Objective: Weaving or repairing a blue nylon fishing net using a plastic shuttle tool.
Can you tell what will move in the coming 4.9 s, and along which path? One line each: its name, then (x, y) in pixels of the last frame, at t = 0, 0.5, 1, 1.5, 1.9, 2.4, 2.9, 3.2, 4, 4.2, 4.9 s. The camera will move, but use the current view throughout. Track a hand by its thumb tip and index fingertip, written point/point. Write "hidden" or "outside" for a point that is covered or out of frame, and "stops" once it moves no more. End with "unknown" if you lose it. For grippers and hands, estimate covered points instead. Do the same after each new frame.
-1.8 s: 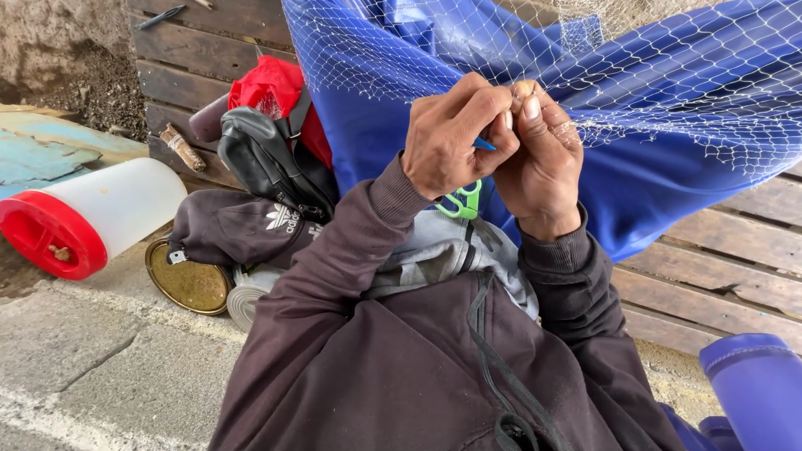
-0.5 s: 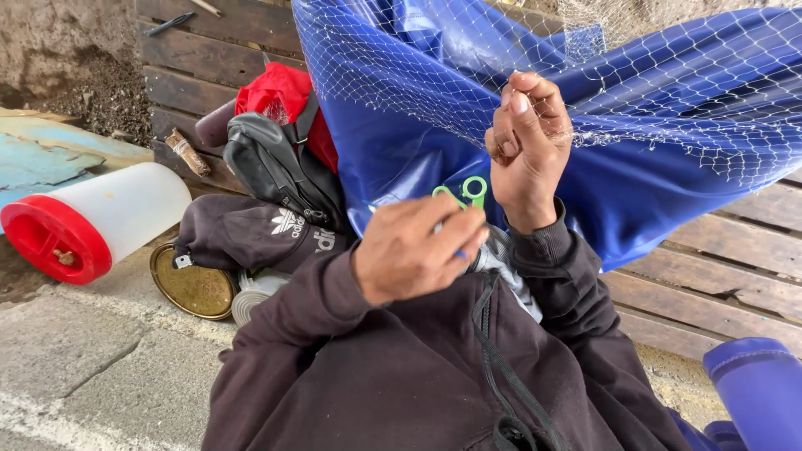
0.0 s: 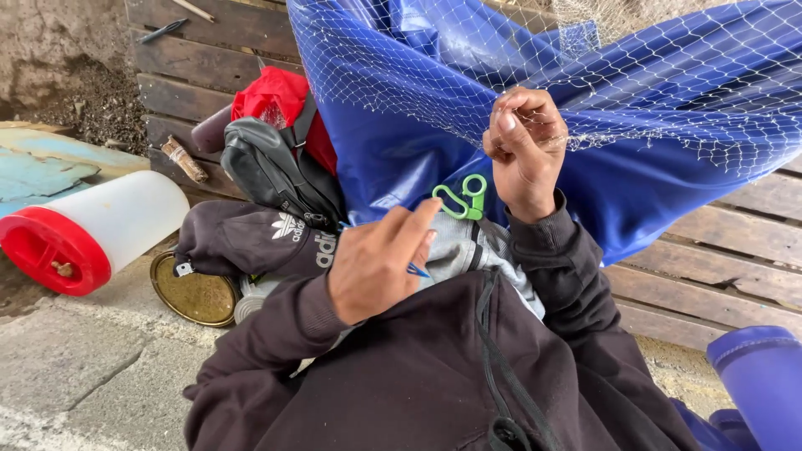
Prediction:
blue plastic netting shuttle: (386, 249) (435, 250) (426, 239) (366, 240) (471, 146) (472, 75) (469, 69) (470, 83) (440, 179) (453, 206) (432, 205)
fine nylon fishing net: (569, 108) (577, 116) (588, 112) (598, 110) (599, 112) (599, 114) (598, 116) (596, 113) (596, 110) (597, 108) (592, 115)
left hand: (429, 237)/(441, 200) (468, 235)/(496, 208) (449, 226)/(500, 198) (427, 236)/(457, 203) (487, 157)/(525, 110) (498, 67)/(499, 72) (494, 77)/(485, 84) (502, 98)/(494, 95) (500, 169)/(486, 128) (453, 201)/(476, 183) (486, 193)/(517, 182)
right hand: (502, 111)/(507, 107) (512, 125)/(527, 115) (509, 107)/(508, 103) (522, 101)/(516, 101) (536, 98)/(529, 100) (538, 108)/(532, 110) (536, 109)/(532, 115) (536, 105)/(531, 107) (524, 104)/(527, 101) (513, 114)/(529, 100) (504, 120)/(512, 120)

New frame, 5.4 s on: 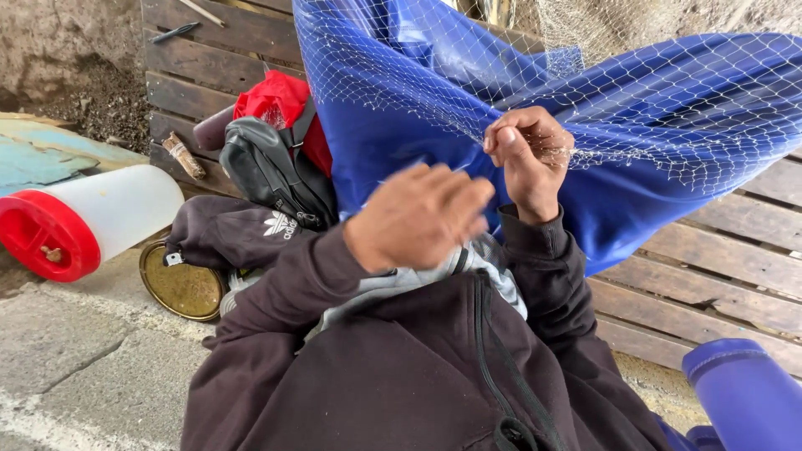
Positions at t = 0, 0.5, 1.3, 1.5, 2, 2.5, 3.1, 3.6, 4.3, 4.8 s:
blue plastic netting shuttle: (420, 144) (421, 106) (477, 106) (499, 116) (497, 148) (448, 99) (452, 107) (482, 36) hidden hidden
left hand: (482, 218)/(489, 182) (459, 95)/(460, 102) (513, 126)/(521, 111) (548, 163)/(546, 154) (507, 138)/(527, 152) (492, 102)/(484, 106) (495, 103)/(495, 105) (518, 52)/(522, 65) unknown
right hand: (504, 130)/(497, 129) (526, 125)/(521, 123) (516, 133)/(517, 137) (504, 135)/(516, 135) (525, 129)/(516, 126) (519, 131)/(513, 131) (520, 138)/(515, 138) (506, 131)/(505, 129) (488, 126)/(487, 127) (493, 124)/(493, 130)

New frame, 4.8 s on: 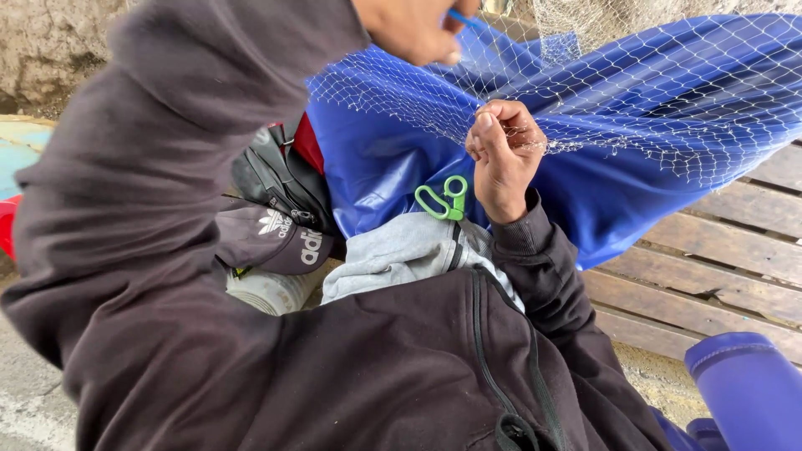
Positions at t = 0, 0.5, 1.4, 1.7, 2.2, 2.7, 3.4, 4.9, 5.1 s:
blue plastic netting shuttle: hidden hidden (410, 260) (416, 223) (435, 54) (477, 98) (498, 108) (487, 248) (416, 102)
fine nylon fishing net: (555, 116) (557, 111) (554, 116) (564, 117) (565, 119) (566, 116) (573, 114) (559, 121) (559, 118)
right hand: (483, 111)/(483, 118) (488, 107)/(487, 112) (490, 126)/(484, 134) (505, 122)/(507, 113) (505, 123)/(512, 122) (507, 127)/(514, 119) (511, 125)/(507, 121) (503, 119)/(509, 119) (512, 126)/(509, 122)

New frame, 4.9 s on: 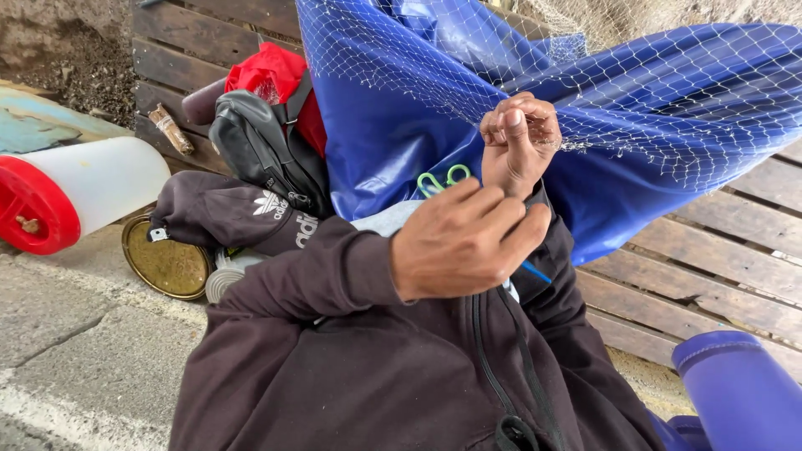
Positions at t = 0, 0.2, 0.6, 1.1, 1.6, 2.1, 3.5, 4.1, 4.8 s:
blue plastic netting shuttle: (491, 236) (431, 80) (462, 79) (495, 21) (458, 85) (464, 97) (471, 58) (424, 67) (473, 34)
left hand: (527, 225)/(546, 201) (509, 94)/(495, 85) (496, 72)/(490, 80) (510, 91)/(479, 80) (484, 77)/(477, 77) (492, 104)/(483, 93) (513, 84)/(525, 103) (474, 11)/(498, 26) (511, 49)/(544, 52)
right hand: (510, 112)/(516, 112) (519, 118)/(516, 115) (522, 107)/(515, 112) (520, 105)/(511, 109) (522, 106)/(515, 113) (523, 105)/(513, 113) (510, 104)/(503, 112) (502, 111)/(501, 111) (501, 115)/(500, 118)

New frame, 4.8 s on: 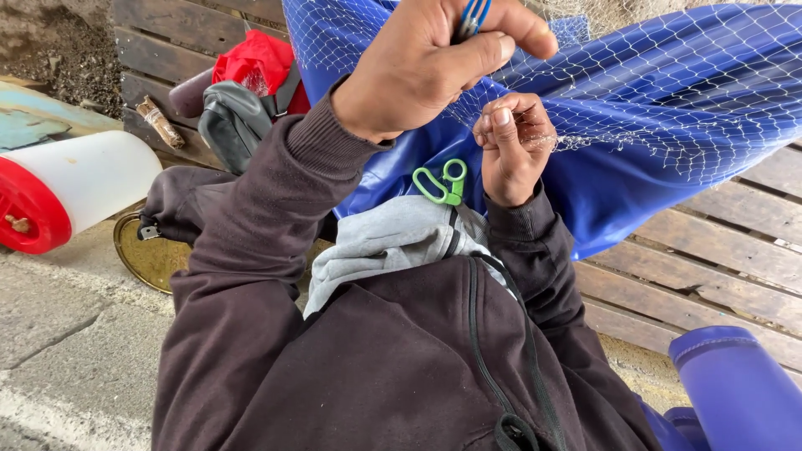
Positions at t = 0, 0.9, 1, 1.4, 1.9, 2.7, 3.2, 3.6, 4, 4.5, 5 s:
blue plastic netting shuttle: (469, 25) (449, 91) (440, 79) (453, 92) (454, 101) (508, 202) (463, 107) (459, 172) (445, 198) (446, 257) (414, 261)
fine nylon fishing net: (563, 110) (577, 120) (577, 120) (579, 116) (576, 112) (579, 116) (580, 119) (585, 112) (577, 112) stops
left hand: (510, 41)/(546, 45) (471, 76)/(471, 88) (476, 73)/(469, 86) (473, 74)/(481, 89) (479, 98)/(487, 96) (522, 243)/(522, 252) (500, 102)/(497, 103) (498, 177)/(517, 169) (457, 195)/(465, 150) (478, 245)/(510, 222) (457, 242)/(496, 225)
right hand: (501, 108)/(499, 111) (533, 118)/(522, 122) (533, 118)/(522, 122) (533, 115)/(517, 115) (530, 106)/(511, 110) (519, 111)/(506, 113) (518, 117)/(506, 114) (520, 112)/(512, 113) (511, 108)/(511, 98) (500, 112)/(506, 101) (494, 114)/(495, 115)

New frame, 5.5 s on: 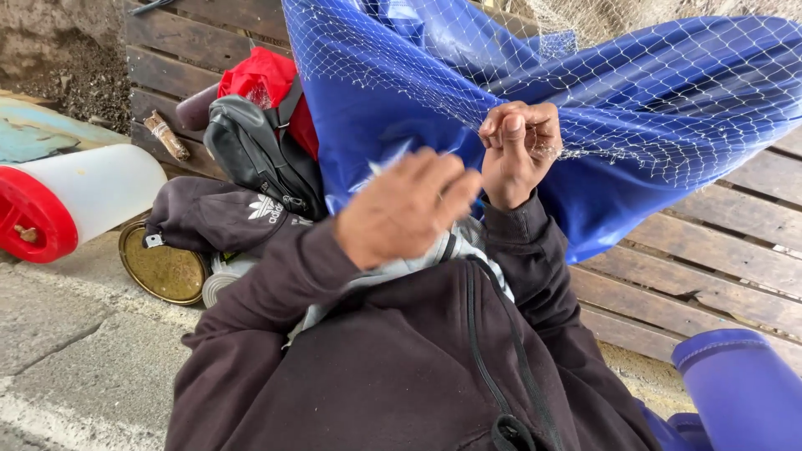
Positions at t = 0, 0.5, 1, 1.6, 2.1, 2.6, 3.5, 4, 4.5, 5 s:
blue plastic netting shuttle: (407, 188) (422, 91) (466, 105) (500, 118) (542, 58) (427, 144) (448, 202) (427, 102) (460, 114) (484, 251)
left hand: (467, 201)/(481, 179) (462, 82)/(469, 90) (470, 110)/(482, 96) (522, 123)/(529, 123) (546, 70)/(562, 59) (443, 154)/(457, 159) (488, 226)/(504, 205) (466, 87)/(470, 100) (488, 116)/(492, 113) (511, 262)/(528, 270)
right hand: (516, 120)/(507, 119) (532, 123)/(518, 119) (529, 113)/(510, 114) (504, 111)/(503, 120) (503, 98)/(502, 112) (506, 97)/(495, 109) (521, 127)/(516, 118) (533, 123)/(525, 120) (535, 116)/(521, 112) (530, 111)/(514, 105)

